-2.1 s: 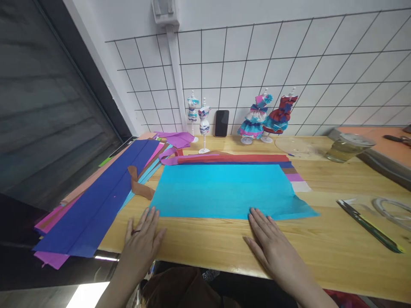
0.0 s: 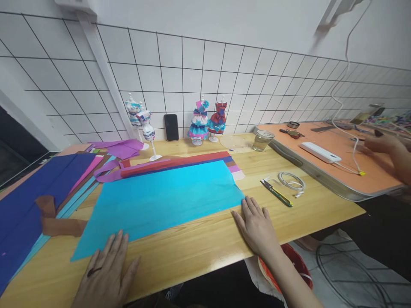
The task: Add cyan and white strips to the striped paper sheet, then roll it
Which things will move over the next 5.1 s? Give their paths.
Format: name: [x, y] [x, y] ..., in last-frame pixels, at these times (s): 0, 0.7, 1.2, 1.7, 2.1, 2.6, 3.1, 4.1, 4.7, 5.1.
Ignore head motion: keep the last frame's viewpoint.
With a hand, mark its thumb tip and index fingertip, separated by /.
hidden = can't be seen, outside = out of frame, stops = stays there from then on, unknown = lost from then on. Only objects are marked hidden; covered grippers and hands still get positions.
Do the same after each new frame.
cyan paper sheet: [168, 200] [168, 200] [168, 199] [169, 200] [169, 199] [169, 200] [168, 200] [179, 198] [173, 201] [174, 199]
left hand: [133, 266]/[133, 242] [135, 263]/[135, 239] [216, 249]/[210, 218] [217, 245]/[209, 217] [216, 243]/[209, 217] [215, 242]/[209, 217] [215, 242]/[209, 217] [138, 264]/[135, 234] [87, 273]/[86, 248] [129, 197]/[128, 185]
right hand: [234, 213]/[242, 201] [248, 208]/[242, 201] [246, 202]/[242, 202] [245, 197]/[247, 204] [245, 199]/[247, 202] [217, 228]/[209, 213] [236, 215]/[239, 202] [239, 227]/[236, 213] [240, 211]/[237, 205] [238, 195]/[237, 190]

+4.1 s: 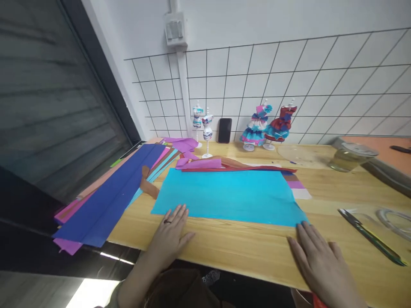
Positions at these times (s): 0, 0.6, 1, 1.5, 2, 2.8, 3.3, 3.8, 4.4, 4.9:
cyan paper sheet: [228, 195] [223, 196] [222, 194] [227, 195] [227, 194] [245, 211] [263, 220] [282, 184] [250, 200] [249, 200]
left hand: [192, 234]/[191, 211] [160, 223]/[159, 207] [188, 181]/[187, 172] [197, 173]/[196, 170] [218, 177]/[219, 169] [219, 186]/[225, 190] [230, 199]/[250, 199] [263, 163]/[267, 164] [234, 179]/[236, 178] [227, 178]/[231, 178]
right hand: [295, 250]/[292, 234] [300, 232]/[295, 225] [298, 214]/[297, 208] [302, 214]/[291, 209] [298, 217]/[291, 210] [314, 231]/[307, 229] [342, 237]/[327, 232] unknown

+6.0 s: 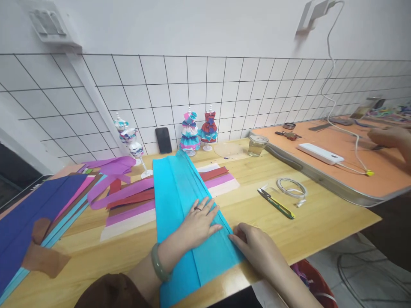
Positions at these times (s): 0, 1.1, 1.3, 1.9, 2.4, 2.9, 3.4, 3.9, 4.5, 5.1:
cyan paper sheet: [183, 214] [180, 216] [177, 211] [177, 205] [176, 205] [175, 227] stops
black and yellow thread snips: [277, 204] [277, 204] [277, 204] [267, 198] [272, 204] [266, 218] [242, 221] [233, 215] [236, 233] [229, 229]
left hand: [222, 227]/[220, 208] [218, 214]/[225, 206] [222, 216]/[227, 219] [220, 215]/[216, 219] [218, 216]/[211, 218] [216, 214]/[211, 215] [212, 210]/[207, 211] [202, 212]/[196, 213] [203, 211]/[196, 215] [205, 214]/[196, 216]
right hand: [233, 234]/[237, 241] [226, 235]/[225, 241] [228, 231]/[224, 234] [269, 204]/[265, 200] [277, 211]/[272, 203] [253, 217]/[246, 213] [222, 222]/[229, 233] [217, 215]/[219, 225] [236, 226]/[234, 240] [229, 220]/[230, 240]

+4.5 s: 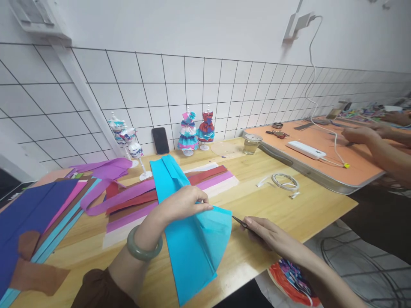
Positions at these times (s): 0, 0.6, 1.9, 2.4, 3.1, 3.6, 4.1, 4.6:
cyan paper sheet: [185, 228] [185, 228] [186, 230] [187, 230] [188, 229] [189, 231] [192, 235] [194, 231]
black and yellow thread snips: [247, 226] [241, 223] [240, 225] [240, 226] [241, 226] [252, 230] [247, 217] [251, 220]
left hand: [214, 208]/[206, 212] [216, 211]/[207, 214] [217, 212]/[208, 214] [217, 211]/[208, 215] [219, 212]/[210, 215] [221, 214]/[213, 215] [228, 221]/[222, 218] [223, 207]/[223, 208]
right hand: [246, 219]/[244, 233] [241, 214]/[242, 234] [239, 216]/[241, 237] [238, 218]/[243, 239] [238, 219]/[242, 237] [251, 220]/[249, 238] [234, 221]/[231, 219] [237, 225]/[234, 223]

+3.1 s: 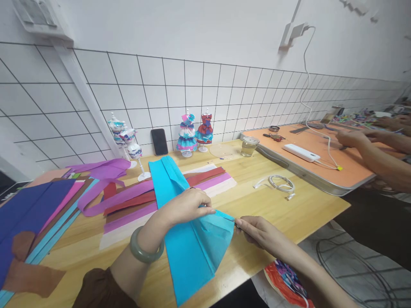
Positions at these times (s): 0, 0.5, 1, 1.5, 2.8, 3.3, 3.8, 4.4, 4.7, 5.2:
black and yellow thread snips: [238, 225] [249, 229] [244, 217] [248, 220] [259, 248] [256, 244] [250, 238] [249, 236] [248, 235] [245, 233]
left hand: [217, 212]/[209, 215] [219, 214]/[211, 215] [226, 221]/[221, 219] [221, 208]/[221, 209] [215, 206]/[210, 209] [216, 208]/[211, 210] stops
right hand: [236, 219]/[240, 237] [248, 220]/[247, 238] [232, 221]/[229, 220] [235, 225]/[232, 224] [258, 238]/[268, 266] [251, 233]/[261, 258] [245, 230]/[255, 253] [244, 228]/[256, 249] [244, 228]/[254, 248] [245, 228]/[251, 248]

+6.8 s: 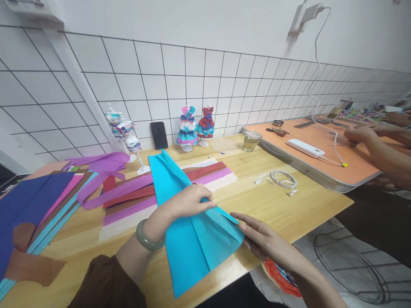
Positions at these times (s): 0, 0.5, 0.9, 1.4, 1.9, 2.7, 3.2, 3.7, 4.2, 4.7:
black and yellow thread snips: [241, 226] [234, 221] [232, 220] [231, 220] [231, 221] [232, 221] [231, 221] [227, 219] [223, 217] [222, 217]
left hand: [217, 206]/[211, 207] [217, 206]/[212, 207] [217, 206]/[211, 207] [217, 206]/[211, 208] [216, 206]/[212, 209] [209, 199]/[205, 203] stops
right hand: [240, 223]/[230, 217] [233, 218]/[225, 211] [230, 217]/[223, 212] [230, 218]/[223, 213] [230, 218]/[223, 211] [232, 217]/[225, 209] [232, 217]/[226, 211] [226, 214]/[222, 203] [223, 212]/[219, 200] [222, 213]/[219, 200]

